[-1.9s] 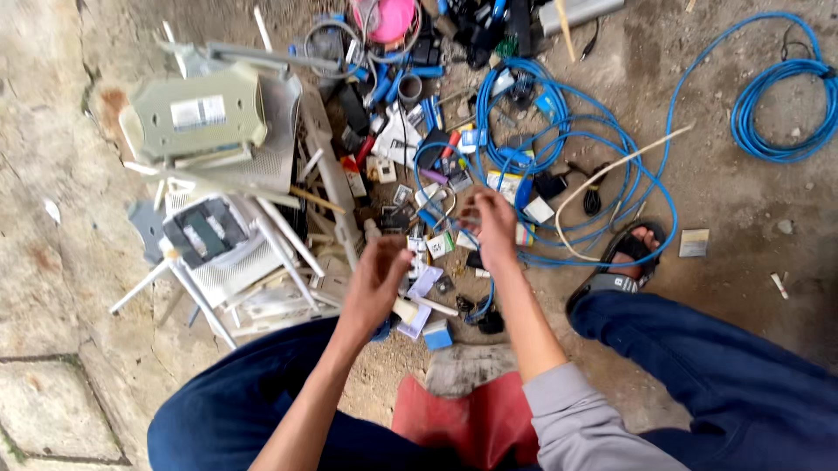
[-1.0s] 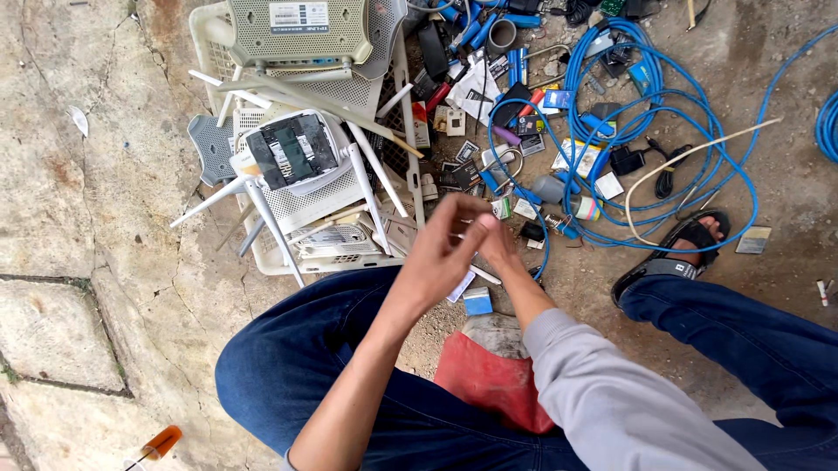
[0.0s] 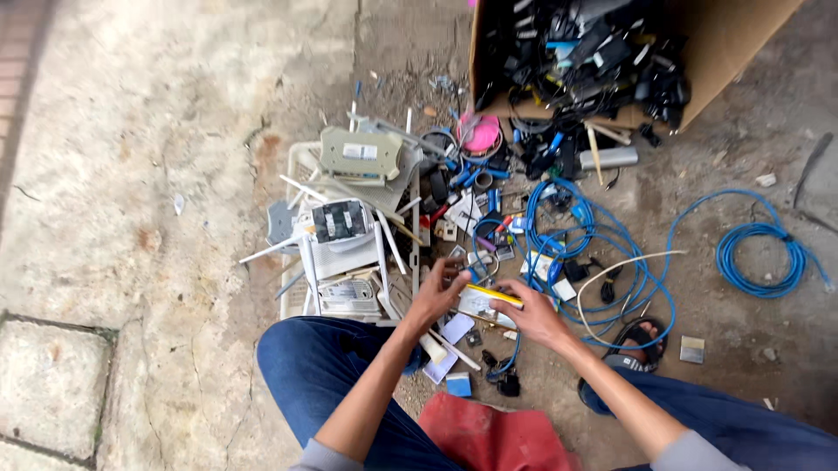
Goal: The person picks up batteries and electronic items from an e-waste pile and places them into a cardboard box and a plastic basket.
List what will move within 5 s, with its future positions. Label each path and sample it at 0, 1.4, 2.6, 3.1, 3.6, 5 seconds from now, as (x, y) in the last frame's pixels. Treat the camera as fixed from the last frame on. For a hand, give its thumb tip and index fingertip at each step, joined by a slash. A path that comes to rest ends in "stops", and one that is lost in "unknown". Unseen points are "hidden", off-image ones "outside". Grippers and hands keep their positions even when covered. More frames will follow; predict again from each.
silver pouch battery with yellow edges: (490, 304) (566, 284) (575, 290) (559, 281) (557, 275) (556, 268)
left hand: (473, 274)/(465, 262) (518, 278)/(529, 257) (527, 286)/(541, 268) (519, 281)/(510, 245) (524, 295)/(515, 253) (523, 272)/(511, 247)
right hand: (489, 307)/(492, 286) (609, 303)/(605, 285) (610, 302)/(609, 280) (611, 297)/(603, 264) (605, 293)/(601, 267) (598, 290)/(591, 267)

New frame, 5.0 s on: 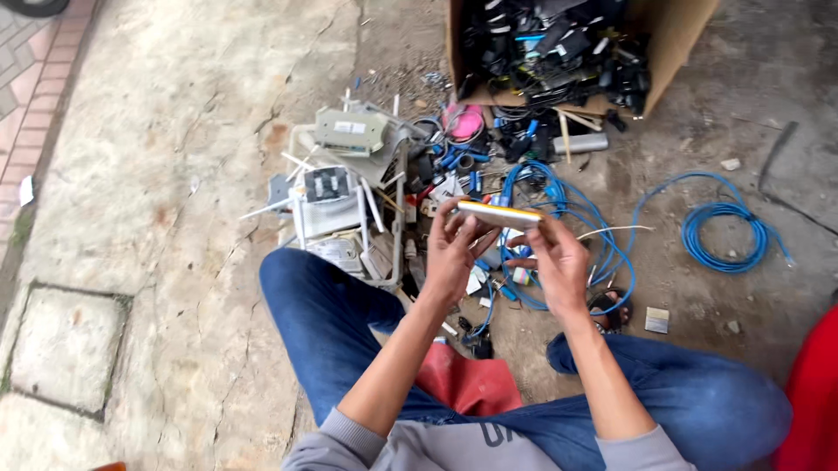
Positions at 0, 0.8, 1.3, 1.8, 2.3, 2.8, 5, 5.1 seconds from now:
silver pouch battery with yellow edges: (499, 215) (514, 204) (551, 150) (636, 77) hidden hidden hidden hidden
left hand: (472, 219)/(464, 198) (488, 205)/(469, 153) (449, 223)/(450, 215) (424, 282)/(425, 276) (451, 218)/(457, 221) (413, 211)/(419, 207) (419, 214)/(422, 216) (422, 212)/(424, 215)
right hand: (532, 231)/(528, 213) (544, 220)/(552, 198) (571, 166)/(578, 158) (650, 88)/(644, 88) (592, 166)/(585, 163) (504, 270)/(502, 266) unknown

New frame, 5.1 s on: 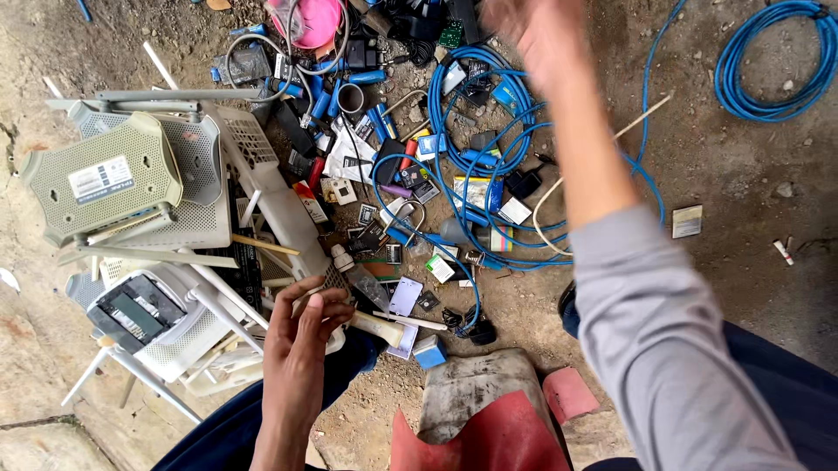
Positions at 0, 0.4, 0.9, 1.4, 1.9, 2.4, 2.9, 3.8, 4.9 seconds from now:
small black phone batteries: hidden hidden hidden (421, 189) (519, 349) outside outside (602, 452) (615, 459)
left hand: (315, 299)/(322, 283) (308, 306)/(316, 289) (295, 315)/(305, 289) (315, 297)/(321, 272) (510, 394)/(491, 349) outside outside outside/(490, 404) outside/(576, 403)

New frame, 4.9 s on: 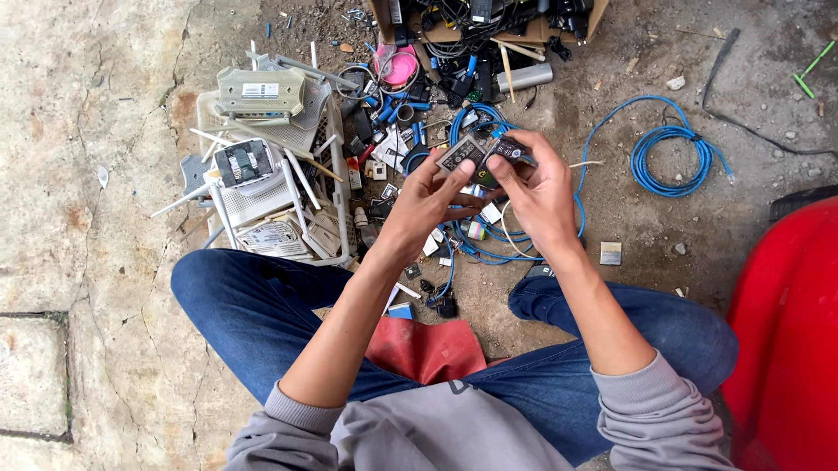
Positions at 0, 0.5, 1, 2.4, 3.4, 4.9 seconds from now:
small black phone batteries: (484, 160) (447, 179) (456, 186) (506, 143) hidden hidden
silver pouch battery with blue tape: (470, 190) (470, 190) (470, 190) (470, 190) (470, 190) (460, 206)
left hand: (470, 164)/(476, 153) (437, 185)/(441, 159) (455, 195)/(465, 166) (452, 146)/(457, 129) (389, 221)/(390, 224) (388, 192)/(388, 181)
right hand: (490, 158)/(500, 141) (441, 181)/(458, 179) (472, 166)/(476, 178) (512, 144)/(508, 145) (565, 52)/(566, 55) (467, 207)/(476, 211)

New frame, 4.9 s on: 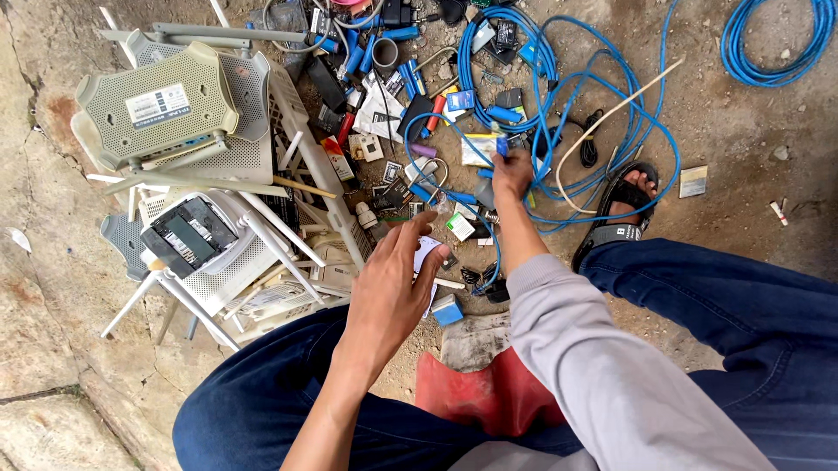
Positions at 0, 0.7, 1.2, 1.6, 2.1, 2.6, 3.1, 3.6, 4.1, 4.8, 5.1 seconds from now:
silver pouch battery with blue tape: (483, 149) (546, 200) (618, 236) (624, 233) (616, 223) (629, 248) (649, 236) (643, 217) (611, 225) (597, 3) outside
left hand: (448, 248)/(435, 217) (516, 262)/(503, 215) (569, 296)/(553, 245) (572, 300)/(551, 244) (547, 269)/(541, 221) (585, 281)/(568, 203) (619, 274)/(566, 180) (611, 266)/(575, 187) (593, 279)/(564, 205) (396, 218)/(397, 202) (411, 234)/(409, 227)
right hand: (495, 149)/(506, 151) (606, 212)/(599, 192) (709, 255)/(688, 236) (707, 260)/(687, 240) (696, 249)/(674, 219) (708, 238)/(716, 207) (769, 246)/(757, 159) (736, 241)/(724, 173) (682, 238)/(665, 194) (664, 37)/(656, 8) outside

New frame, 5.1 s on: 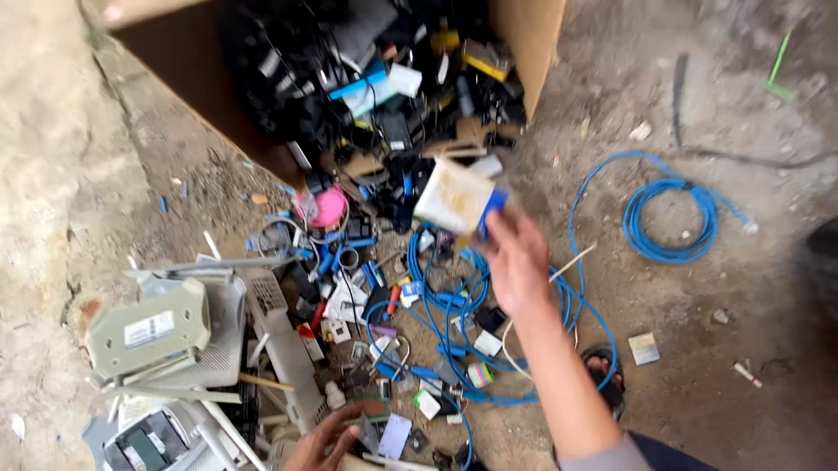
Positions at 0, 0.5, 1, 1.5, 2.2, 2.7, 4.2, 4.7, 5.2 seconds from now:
long black laptop battery: (428, 189) (428, 189) (428, 189) (428, 189) (433, 279) outside outside outside outside
left hand: (358, 423)/(363, 411) (362, 433)/(368, 413) (369, 451)/(365, 422) outside/(371, 439) (362, 451)/(362, 418) outside/(253, 418) outside outside outside
right hand: (491, 216)/(490, 195) (524, 116)/(517, 106) (450, 289)/(445, 286) (432, 212)/(450, 205) (455, 309)/(460, 313) outside/(518, 454) (616, 450)/(563, 413) (606, 454)/(568, 400) (584, 413)/(573, 383)

